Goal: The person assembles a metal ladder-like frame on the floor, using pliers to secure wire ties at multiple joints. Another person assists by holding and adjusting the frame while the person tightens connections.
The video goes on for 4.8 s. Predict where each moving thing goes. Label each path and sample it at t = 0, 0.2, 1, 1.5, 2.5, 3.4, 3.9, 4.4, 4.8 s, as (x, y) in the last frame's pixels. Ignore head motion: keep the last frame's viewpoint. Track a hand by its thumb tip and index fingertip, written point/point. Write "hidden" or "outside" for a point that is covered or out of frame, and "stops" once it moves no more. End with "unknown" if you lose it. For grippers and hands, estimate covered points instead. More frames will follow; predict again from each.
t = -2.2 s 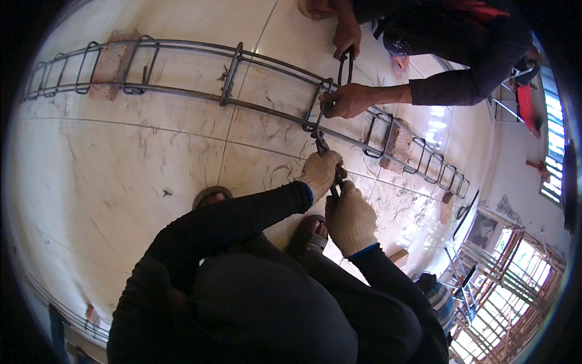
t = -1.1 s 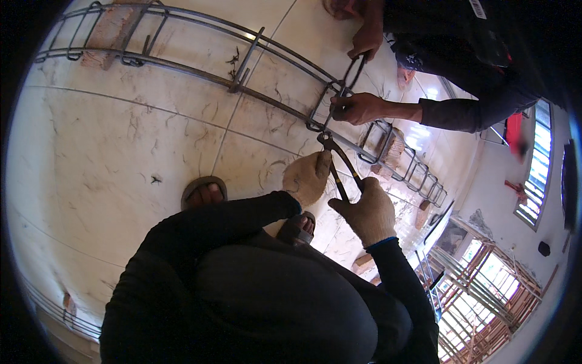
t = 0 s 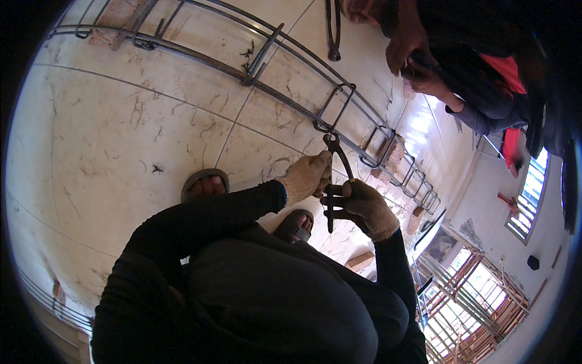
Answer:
black steel pincer pliers: (337, 171) (338, 169) (331, 147) (334, 159) (340, 170) (341, 180) (342, 170) (339, 166) (344, 177)
left hand: (330, 148)/(325, 176) (327, 145)/(322, 171) (333, 147)/(323, 157) (338, 148)/(324, 167) (335, 152)/(327, 173) (343, 140)/(350, 154) (355, 151)/(353, 168) (352, 159)/(353, 174) (352, 161)/(356, 172)
right hand: (345, 197)/(343, 191) (347, 197)/(345, 189) (315, 210)/(316, 186) (336, 202)/(331, 182) (339, 187)/(338, 182) (332, 213)/(357, 183) (337, 206)/(334, 203) (339, 189)/(328, 201) (335, 205)/(344, 188)

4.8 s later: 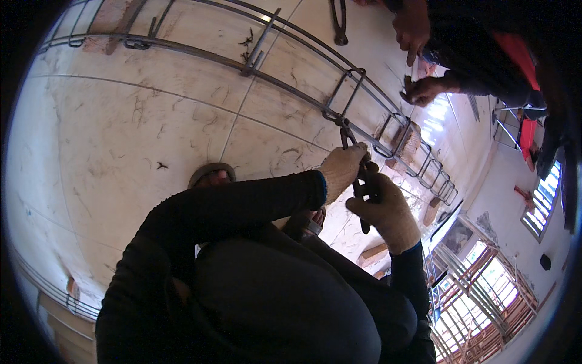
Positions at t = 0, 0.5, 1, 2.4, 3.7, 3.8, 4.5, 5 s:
black steel pincer pliers: (356, 168) (352, 165) (351, 168) (356, 174) (339, 171) (339, 171) (320, 179) (322, 173)
piece of thin tie wire: hidden hidden (326, 136) hidden (326, 153) (326, 153) (308, 152) (307, 155)
left hand: (366, 151)/(370, 163) (366, 152)/(374, 152) (367, 152)/(361, 169) (332, 157)/(318, 153) (324, 148)/(322, 148) (323, 148)/(321, 148) (304, 140)/(303, 149) (301, 146)/(297, 150)
right hand: (346, 200)/(357, 181) (350, 201)/(373, 174) (345, 196)/(339, 192) (351, 195)/(326, 197) (338, 207)/(335, 185) (340, 207)/(336, 184) (331, 233)/(325, 218) (337, 224)/(327, 217)

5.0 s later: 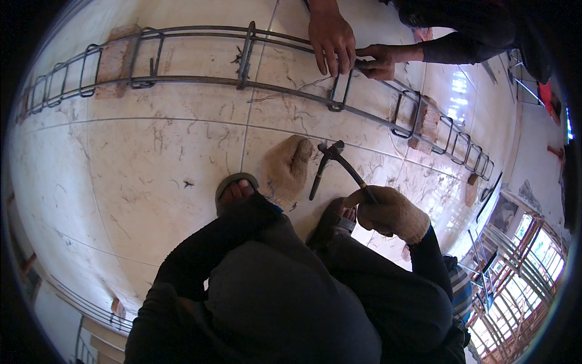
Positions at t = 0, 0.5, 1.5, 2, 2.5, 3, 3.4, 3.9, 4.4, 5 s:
black steel pincer pliers: (335, 166) (325, 177) (309, 202) (313, 191) stops
piece of thin tie wire: (317, 151) (313, 153) (330, 135) (332, 163) (363, 155) (357, 159) (355, 161) (356, 145) (339, 172) (332, 163)
left hand: (307, 143)/(306, 148) (313, 137)/(317, 138) (307, 105)/(314, 129) (317, 138)/(314, 161) (315, 163)/(307, 170) (339, 162)/(334, 152) (348, 158)/(340, 159) (329, 148)/(331, 149) (331, 168)/(334, 162) (322, 158)/(320, 160)
right hand: (358, 213)/(349, 208) (381, 208)/(364, 225) (339, 218)/(329, 220) (352, 171)/(341, 157) (391, 151)/(378, 148) (376, 155)/(363, 154) (378, 158)/(358, 158) (376, 160)/(378, 154) (344, 182)/(337, 194) (344, 174)/(346, 168)

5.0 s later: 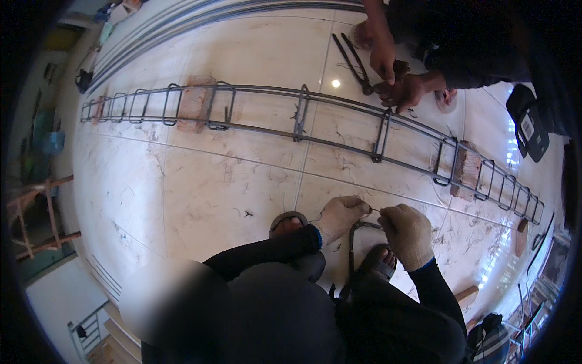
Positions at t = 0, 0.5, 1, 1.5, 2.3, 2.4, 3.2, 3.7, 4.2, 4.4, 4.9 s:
piece of thin tie wire: (375, 210) (366, 210) (347, 208) (326, 206) (366, 182) (352, 184) (328, 239) (344, 241) (360, 243) (334, 177) (308, 162)
left hand: (366, 205)/(366, 207) (359, 211)/(359, 211) (329, 209)/(327, 205) (315, 218)/(318, 224) (352, 172)/(350, 165) (340, 177)/(335, 178) (320, 232)/(304, 238) (335, 283)/(332, 287) (349, 221)/(336, 226) (323, 178)/(310, 190) (285, 187)/(283, 181)
right hand: (382, 219)/(385, 214) (377, 216)/(381, 214) (359, 198)/(359, 208) (338, 209)/(338, 203) (378, 193)/(372, 196) (371, 200)/(372, 191) (345, 250)/(353, 248) (340, 319)/(361, 307) (349, 247)/(377, 236) (339, 216)/(355, 211) (298, 173)/(302, 177)

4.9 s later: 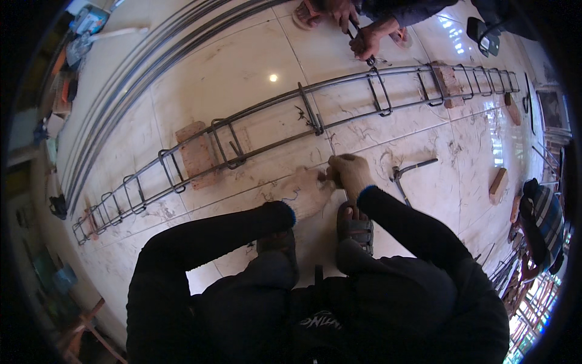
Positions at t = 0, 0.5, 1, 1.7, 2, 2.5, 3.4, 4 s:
piece of thin tie wire: (332, 148) (328, 134) (319, 127) (320, 126) (319, 127) (316, 131) stops
left hand: (330, 180)/(321, 176) (317, 123)/(314, 111) (322, 111)/(317, 105) (325, 105)/(318, 100) (327, 98)/(317, 95) (313, 130)/(319, 106) (314, 137)/(317, 115) (318, 140)/(318, 111)
right hand: (329, 162)/(331, 164) (332, 139)/(332, 142) (322, 130)/(319, 135) (323, 127)/(320, 132) (324, 132)/(324, 131) (323, 134)/(321, 137) (315, 139)/(316, 147) (314, 128)/(324, 128)

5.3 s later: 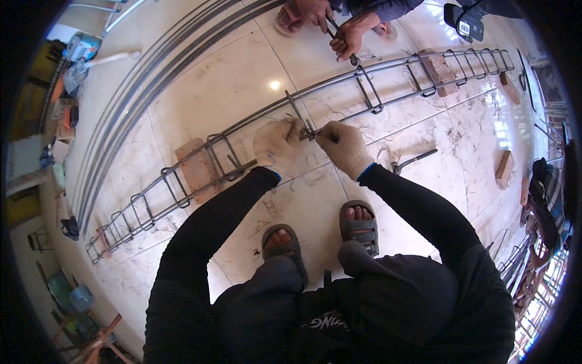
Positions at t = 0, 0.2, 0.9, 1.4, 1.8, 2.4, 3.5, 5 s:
piece of thin tie wire: (311, 135) (311, 138) (313, 136) (307, 138) (299, 136) (306, 140) (311, 142) (324, 140)
left hand: (299, 126)/(296, 128) (296, 123)/(293, 128) (305, 139)/(300, 142) (307, 131)/(303, 145) (293, 132)/(284, 137) (313, 163)/(304, 143) (312, 150)/(310, 149) (322, 144)/(329, 145)
right hand: (319, 137)/(324, 137) (319, 148)/(321, 146) (327, 141)/(322, 127) (316, 140)/(305, 131) (310, 133)/(305, 131) (313, 137)/(308, 131) (317, 144)/(322, 142) (324, 141)/(326, 140)

